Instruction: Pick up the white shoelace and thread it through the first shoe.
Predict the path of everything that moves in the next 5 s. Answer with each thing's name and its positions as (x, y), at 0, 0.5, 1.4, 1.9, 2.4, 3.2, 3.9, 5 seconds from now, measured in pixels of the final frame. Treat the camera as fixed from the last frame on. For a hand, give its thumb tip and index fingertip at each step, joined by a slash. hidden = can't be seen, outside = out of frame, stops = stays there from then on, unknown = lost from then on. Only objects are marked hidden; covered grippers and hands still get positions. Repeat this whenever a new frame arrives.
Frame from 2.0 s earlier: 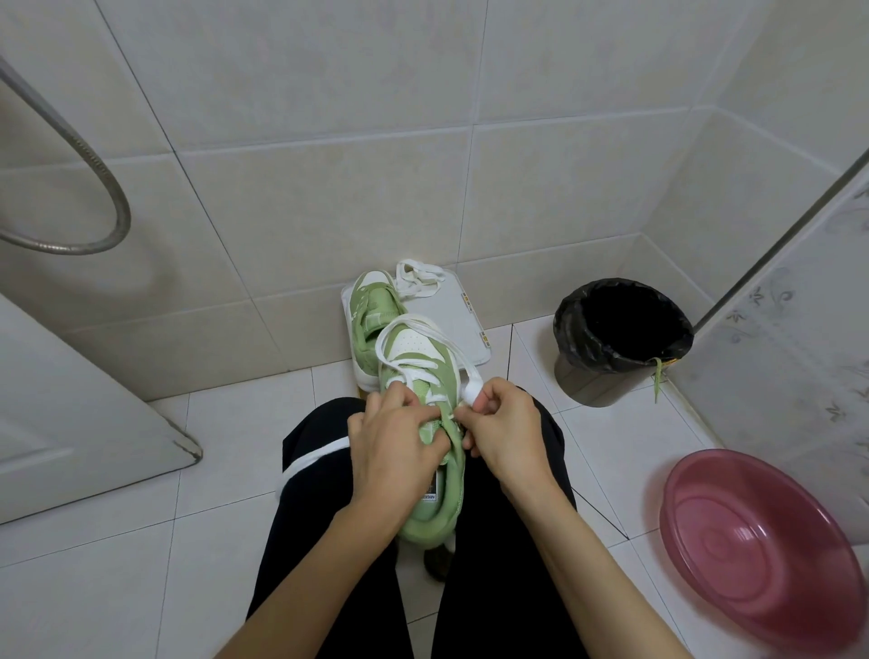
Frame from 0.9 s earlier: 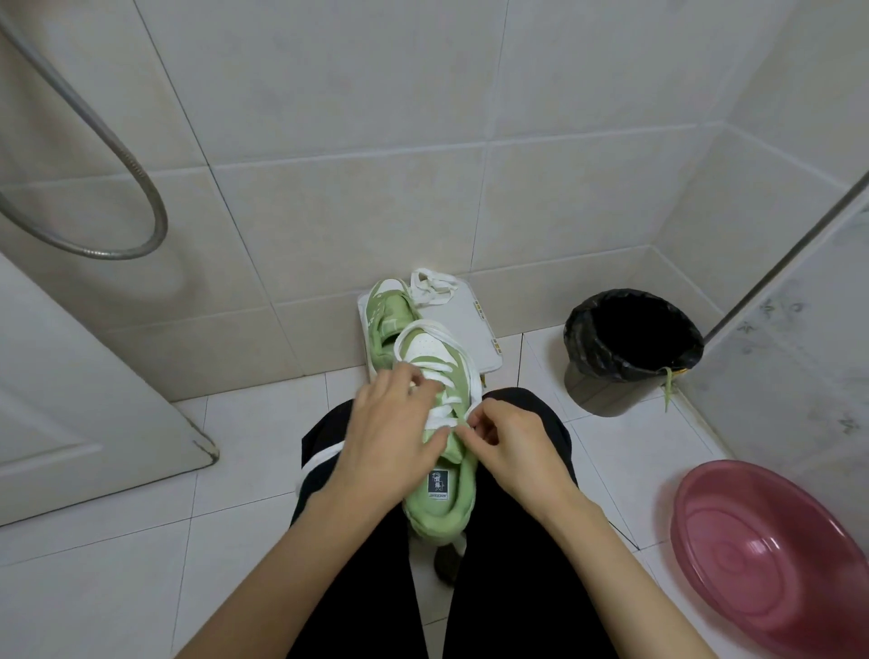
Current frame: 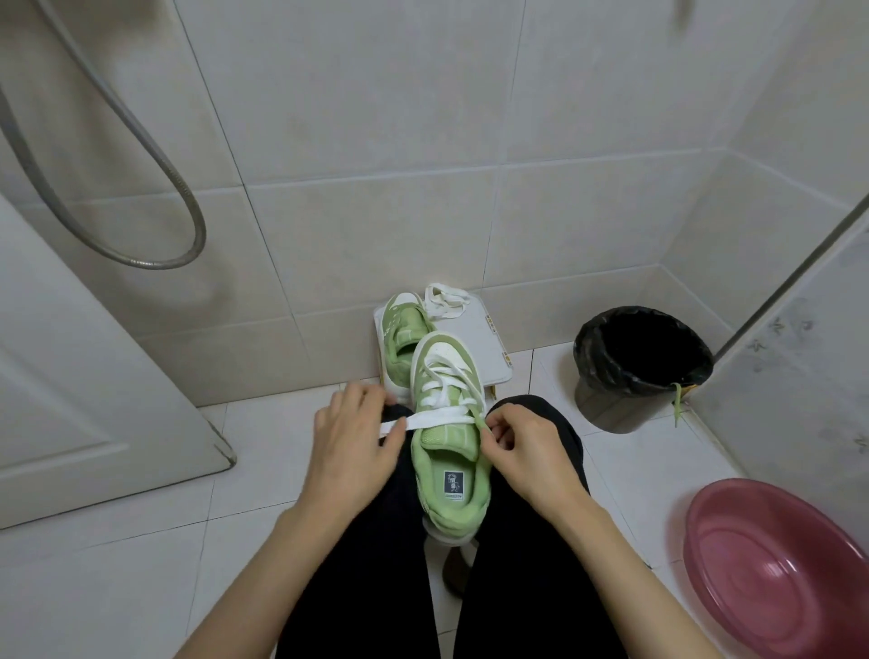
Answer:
white shoelace: (434, 413) (444, 408) (449, 398) (438, 413) (432, 411) (392, 394) (407, 373) (439, 365)
left hand: (398, 417)/(394, 401) (419, 401)/(408, 403) (450, 405)/(436, 404) (423, 436)/(408, 444) (403, 426)/(399, 410) (265, 352)/(280, 364) (391, 344)/(398, 348) (383, 357)/(394, 389)
right hand: (483, 431)/(485, 433) (486, 424)/(492, 435) (481, 428)/(486, 436) (481, 430)/(486, 437) (474, 414)/(465, 404) (437, 375)/(428, 369) (399, 342)/(396, 348) (452, 332)/(451, 317)

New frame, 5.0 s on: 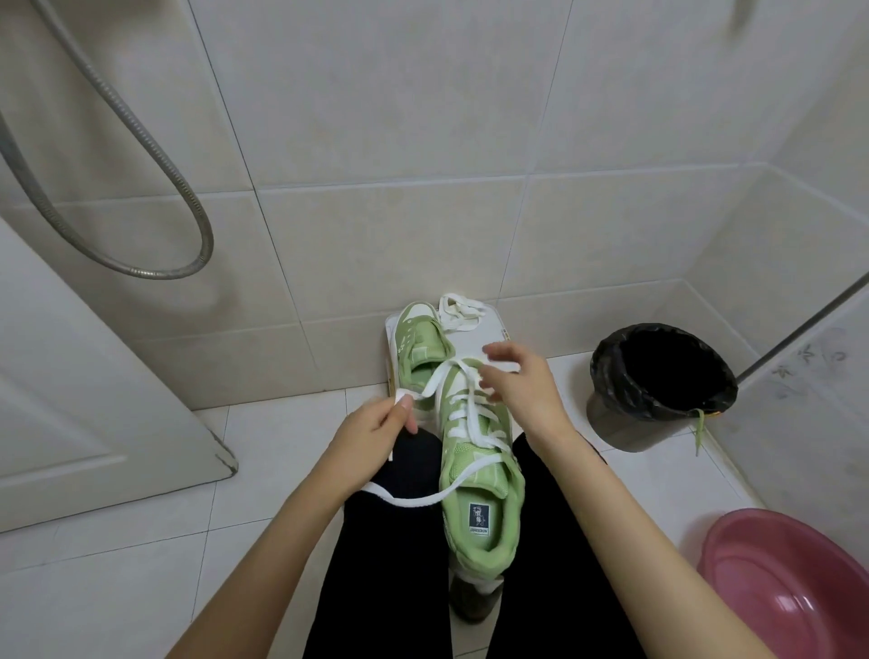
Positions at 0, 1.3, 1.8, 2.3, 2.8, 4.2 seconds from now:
green and white sneaker: (478, 465) (473, 469) (474, 469) (477, 474) (488, 476) (495, 489)
white shoelace: (466, 405) (456, 417) (461, 412) (469, 416) (484, 446) (491, 456)
left hand: (406, 395)/(417, 430) (433, 442)/(434, 438) (448, 440)/(444, 440) (450, 418)/(432, 429) (434, 419)/(425, 412) (454, 442)/(460, 441)
right hand: (481, 368)/(479, 350) (460, 451)/(454, 432) (455, 446)/(449, 450) (487, 459)/(485, 470) (611, 490)/(601, 490) (546, 470)/(555, 485)

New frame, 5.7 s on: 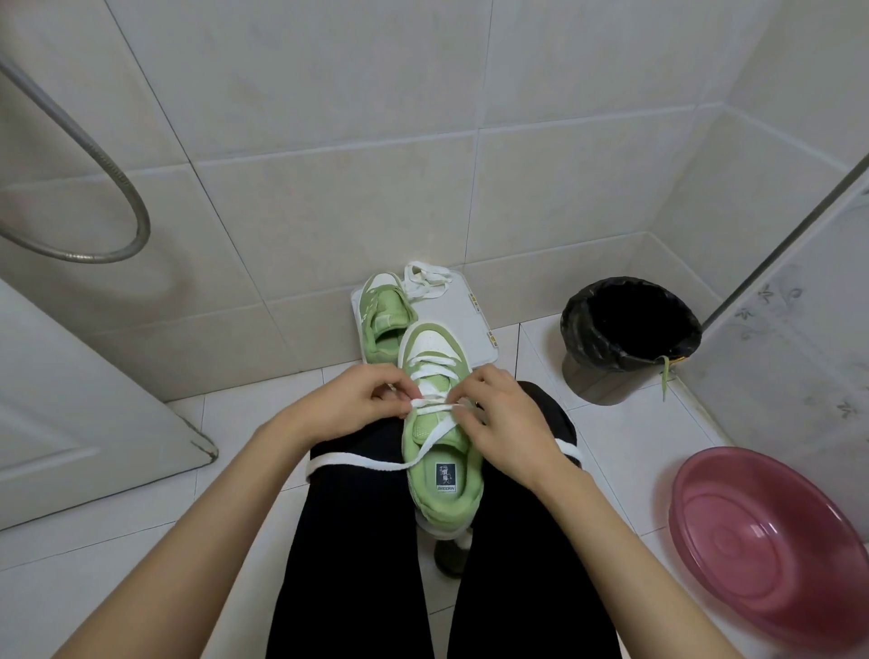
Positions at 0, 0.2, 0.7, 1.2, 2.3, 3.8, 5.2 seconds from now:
green and white sneaker: (440, 428) (440, 426) (437, 423) (436, 422) (439, 427) (451, 436) (452, 442)
white shoelace: (432, 397) (429, 395) (426, 383) (432, 389) (436, 407) (457, 401) (474, 415)
left hand: (410, 406)/(419, 401) (410, 408)/(416, 402) (408, 395)/(399, 404) (414, 405)/(419, 399) (417, 424)/(423, 405) (496, 432)/(458, 431) (444, 418)/(443, 421)
right hand: (454, 403)/(449, 398) (430, 406)/(425, 399) (421, 401)/(424, 409) (445, 396)/(450, 406) (462, 409)/(466, 415) (532, 406)/(539, 417) (604, 419)/(582, 446)

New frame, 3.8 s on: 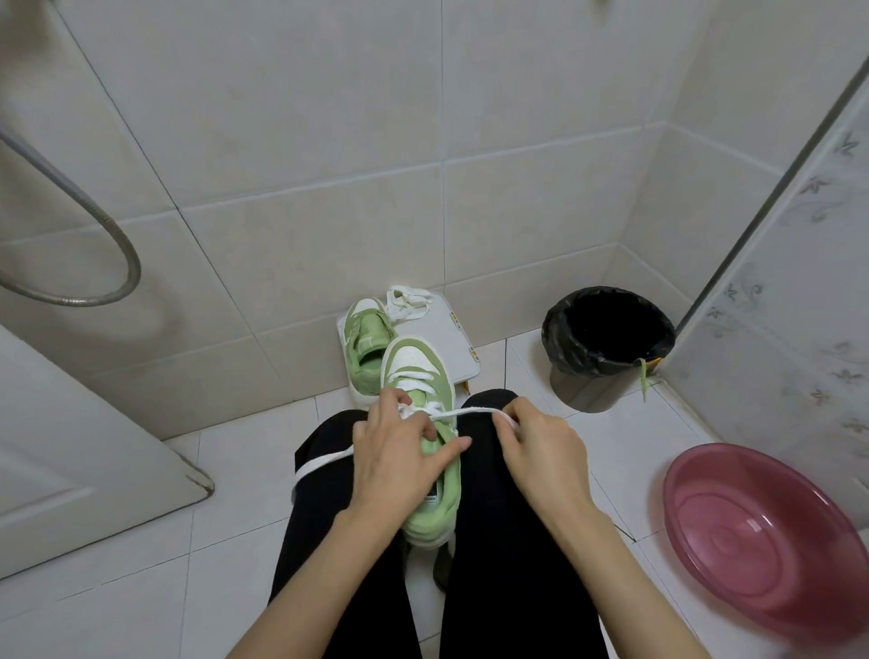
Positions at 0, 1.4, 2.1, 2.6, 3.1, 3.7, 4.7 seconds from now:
white shoelace: (429, 408) (445, 419) (434, 412) (432, 411) (430, 410) stops
left hand: (466, 434)/(432, 437) (418, 425)/(418, 428) (442, 437)/(439, 429) (443, 438)/(439, 435) (442, 438)/(439, 434) (438, 437)/(436, 440) (406, 450)/(410, 450)
right hand: (498, 407)/(507, 418) (566, 414)/(547, 441) (463, 415)/(461, 422) (460, 410)/(466, 425) (462, 414)/(461, 425) (451, 418)/(462, 441) (447, 442)/(463, 458)

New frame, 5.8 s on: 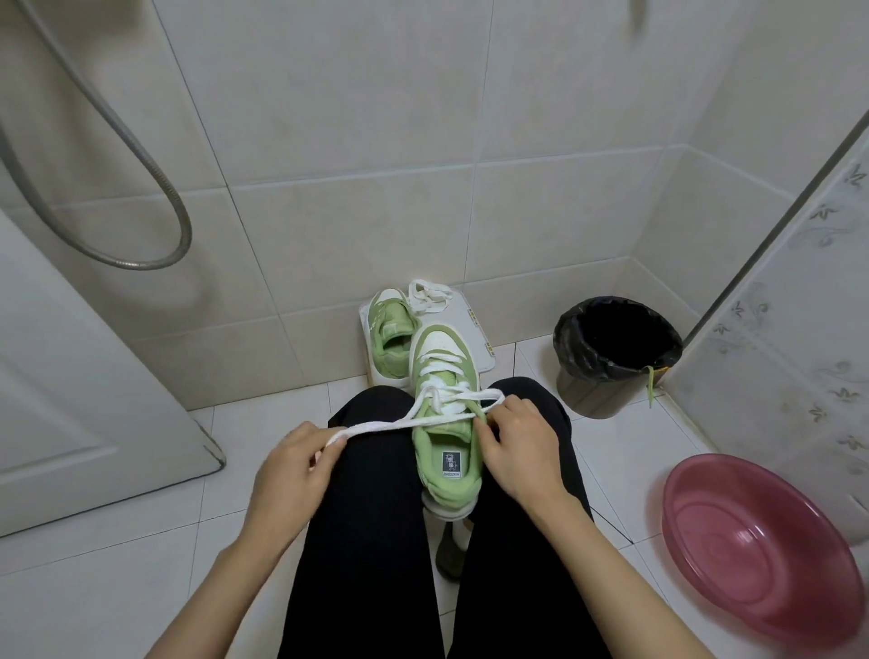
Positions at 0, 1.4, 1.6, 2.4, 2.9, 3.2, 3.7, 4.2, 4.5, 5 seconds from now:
white shoelace: (437, 408) (427, 398) (418, 399) (406, 357) (417, 402) (431, 400) (425, 399) (430, 393) stops
left hand: (342, 437)/(353, 423) (365, 375)/(361, 385) (320, 393)/(317, 407) (372, 319)/(387, 342) (321, 399)/(333, 410) (401, 417)/(411, 404) (390, 402)/(391, 408) (407, 392)/(410, 399) (409, 393)/(412, 399) (421, 394)/(423, 402)
right hand: (480, 415)/(493, 435) (443, 413)/(439, 412) (433, 414)/(431, 409) (371, 403)/(379, 393) (422, 435)/(412, 432) (422, 436)/(418, 435) (436, 422)/(433, 419) (429, 422)/(431, 414) stops

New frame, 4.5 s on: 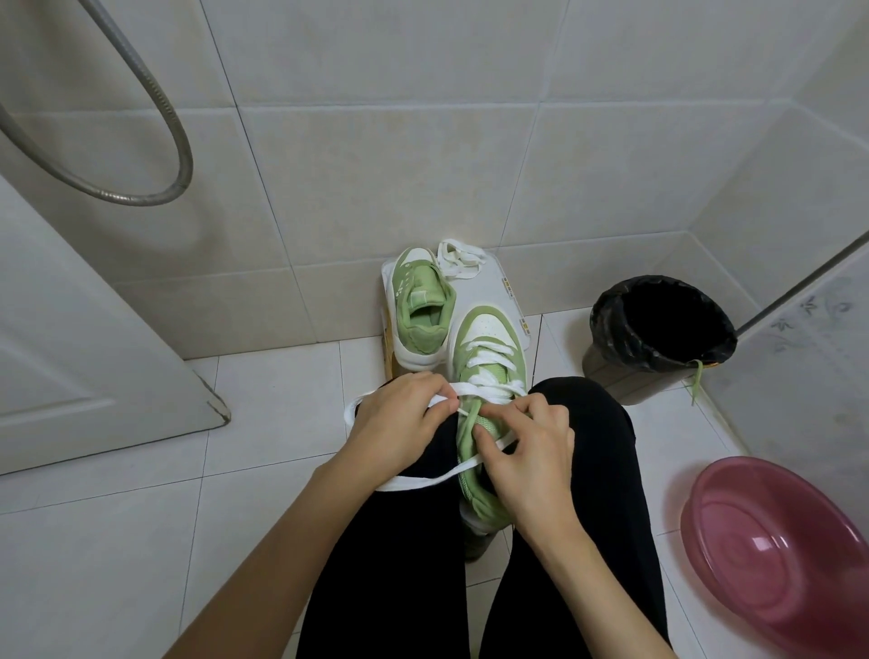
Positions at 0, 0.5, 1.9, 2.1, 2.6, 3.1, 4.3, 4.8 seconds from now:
green and white sneaker: (489, 410) (489, 411) (505, 432) (503, 432) (501, 433) (506, 353) (499, 291) (499, 291)
white shoelace: (477, 387) (481, 385) (505, 416) (499, 414) (501, 405) (502, 324) (495, 287) (516, 262)
left hand: (453, 390)/(454, 396) (466, 392)/(466, 400) (475, 428)/(439, 371) (475, 427)/(453, 390) (483, 410)/(455, 410) (479, 328)/(470, 343) (481, 310)/(477, 311) (510, 264)/(509, 266)
right hand: (474, 424)/(476, 410) (473, 422)/(476, 415) (656, 459)/(654, 476) (716, 483)/(710, 496) (518, 433)/(538, 426) (532, 363)/(540, 363) (511, 306)/(512, 318) (519, 264)/(517, 261)

